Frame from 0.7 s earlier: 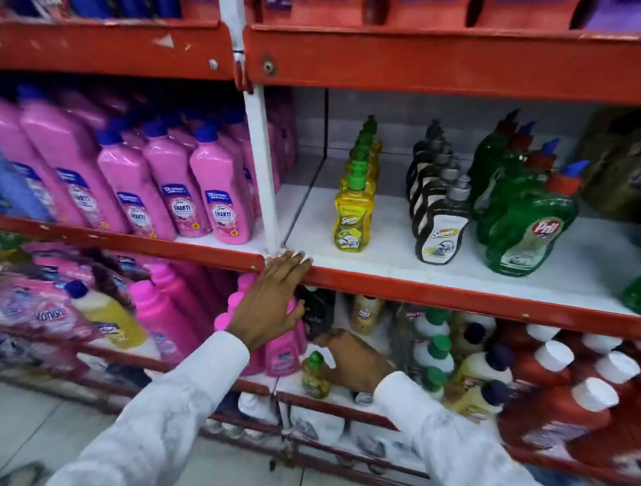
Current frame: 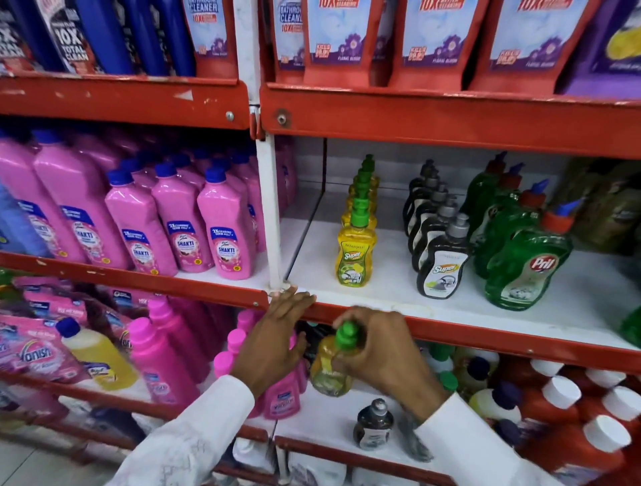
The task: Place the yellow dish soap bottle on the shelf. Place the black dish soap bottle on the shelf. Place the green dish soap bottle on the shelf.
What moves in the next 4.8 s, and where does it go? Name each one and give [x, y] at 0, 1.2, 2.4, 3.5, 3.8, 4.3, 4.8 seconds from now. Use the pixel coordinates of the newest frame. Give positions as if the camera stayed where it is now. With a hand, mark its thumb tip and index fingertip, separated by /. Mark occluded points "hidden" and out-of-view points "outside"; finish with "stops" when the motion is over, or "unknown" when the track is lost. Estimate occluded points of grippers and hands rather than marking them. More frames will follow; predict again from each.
yellow dish soap bottle with green cap: [334, 363] [350, 269] stops
black dish soap bottle with grey cap: [374, 426] [374, 426] [481, 313] [447, 281] stops
green Pril dish soap bottle: [634, 327] [634, 327] [634, 327] [634, 327] outside outside [566, 269]
left hand: [302, 332]/[313, 293] [351, 346]/[361, 312] [374, 340]/[386, 307] [484, 375]/[501, 329] [490, 374]/[508, 323] [492, 365]/[506, 317] [492, 363]/[506, 318]
right hand: [336, 364]/[334, 329] [404, 292]/[405, 263] [485, 295]/[502, 258] [570, 307]/[617, 290] outside [603, 290]/outside [526, 271]/[586, 271]

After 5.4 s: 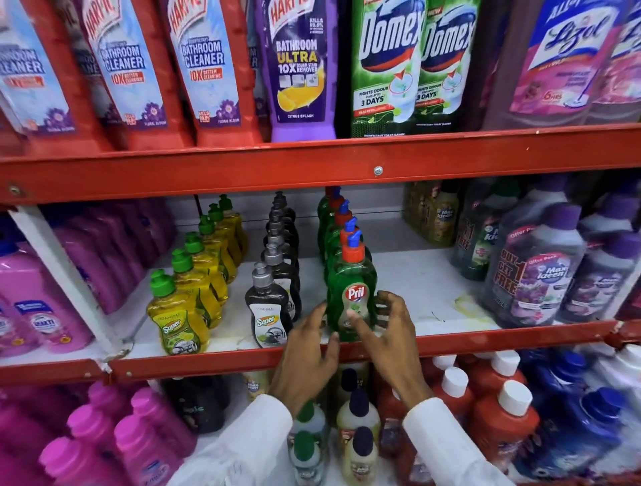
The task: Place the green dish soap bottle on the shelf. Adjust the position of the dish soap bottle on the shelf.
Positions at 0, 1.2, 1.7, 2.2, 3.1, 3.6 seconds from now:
black dish soap bottle with grey cap: [267, 309] [267, 309] [274, 309] [281, 309] [275, 310] [275, 310]
left hand: [339, 332]/[333, 299] [288, 341]/[294, 331] [253, 341]/[259, 318] [259, 340]/[260, 317] [168, 345]/[165, 325] [171, 344]/[168, 321]
right hand: [349, 314]/[376, 294] [366, 331]/[363, 319] [292, 331]/[287, 312] [297, 332]/[294, 312] [197, 337]/[196, 318] [198, 344]/[201, 327]

